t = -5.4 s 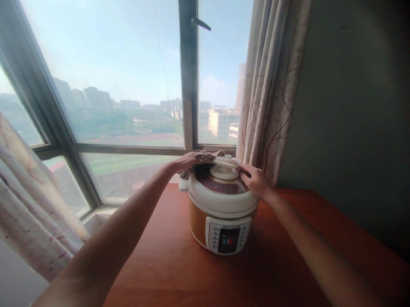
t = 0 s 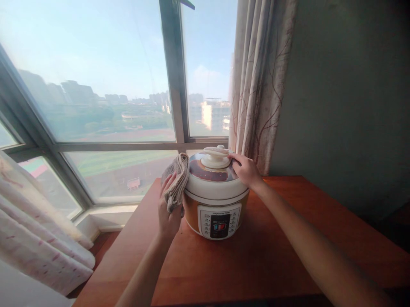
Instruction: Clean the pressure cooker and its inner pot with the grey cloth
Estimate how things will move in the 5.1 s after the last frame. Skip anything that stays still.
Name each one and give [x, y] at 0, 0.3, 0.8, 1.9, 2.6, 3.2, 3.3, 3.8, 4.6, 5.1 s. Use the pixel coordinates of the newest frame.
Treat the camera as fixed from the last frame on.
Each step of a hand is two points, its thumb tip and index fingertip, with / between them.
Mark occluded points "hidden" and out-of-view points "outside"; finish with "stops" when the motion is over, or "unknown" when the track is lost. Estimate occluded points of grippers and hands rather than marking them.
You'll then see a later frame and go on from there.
grey cloth: [182, 174] [198, 185] [230, 185] [207, 178] [207, 187] [226, 183] [227, 185] [226, 184] [237, 179] [210, 184]
right hand: [234, 162]/[225, 157] [236, 162]/[227, 157] [245, 154]/[239, 149] [210, 200]/[199, 175] [217, 196]/[204, 176] [240, 182]/[224, 169] [242, 182]/[227, 166] [209, 212]/[214, 175] [232, 200]/[233, 174] [194, 201]/[190, 176]

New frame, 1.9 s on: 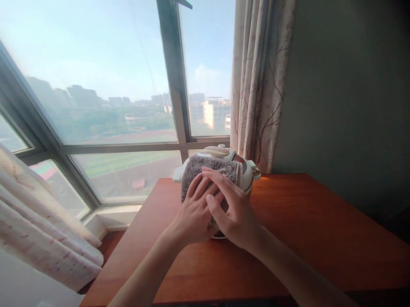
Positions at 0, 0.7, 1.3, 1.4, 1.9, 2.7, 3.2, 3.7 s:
grey cloth: [208, 177] [207, 187] [226, 182] [228, 185] [226, 183] [237, 179] [211, 183] [236, 184]
left hand: [218, 216]/[230, 191] [201, 216]/[213, 198] [248, 209]/[242, 178] [251, 210]/[247, 177] [180, 168]/[180, 160] [180, 172]/[183, 164] [181, 172]/[187, 165] [181, 172]/[188, 165]
right hand: [211, 200]/[199, 175] [217, 195]/[205, 175] [241, 181]/[225, 168] [243, 182]/[228, 166] [210, 211]/[215, 174] [233, 199]/[233, 173] [195, 200]/[191, 176] [227, 202]/[233, 177]

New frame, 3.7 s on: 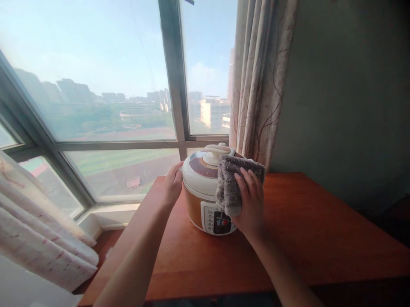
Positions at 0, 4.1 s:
grey cloth: [238, 182] [259, 195]
right hand: [228, 199]/[235, 175] [254, 186]/[249, 182]

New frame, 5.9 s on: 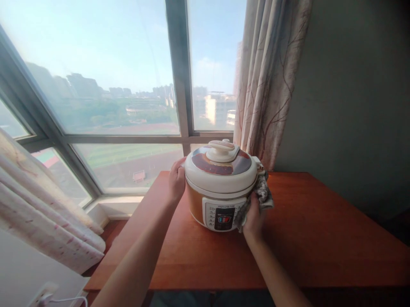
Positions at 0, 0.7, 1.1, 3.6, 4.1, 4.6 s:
grey cloth: [258, 196] [255, 191] [246, 213] [256, 191] hidden hidden
right hand: [254, 192]/[256, 183] [241, 207]/[251, 185] [242, 212]/[247, 203] [249, 170]/[248, 172] unknown

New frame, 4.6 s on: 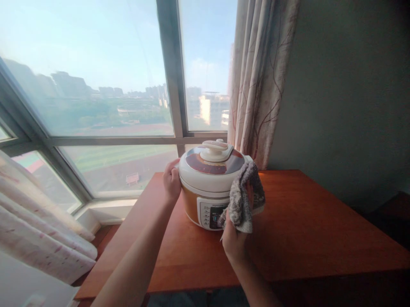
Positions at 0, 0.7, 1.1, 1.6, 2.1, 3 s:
grey cloth: hidden hidden [236, 225] [236, 213] [248, 180] [215, 186]
white and gold pressure cooker: [214, 186] [214, 186] [215, 185] [214, 182] [214, 176] [215, 176]
left hand: [176, 169]/[181, 162] [176, 169]/[181, 162] [176, 168]/[181, 162] [177, 166]/[183, 159] [179, 161]/[184, 154] [180, 161]/[183, 154]

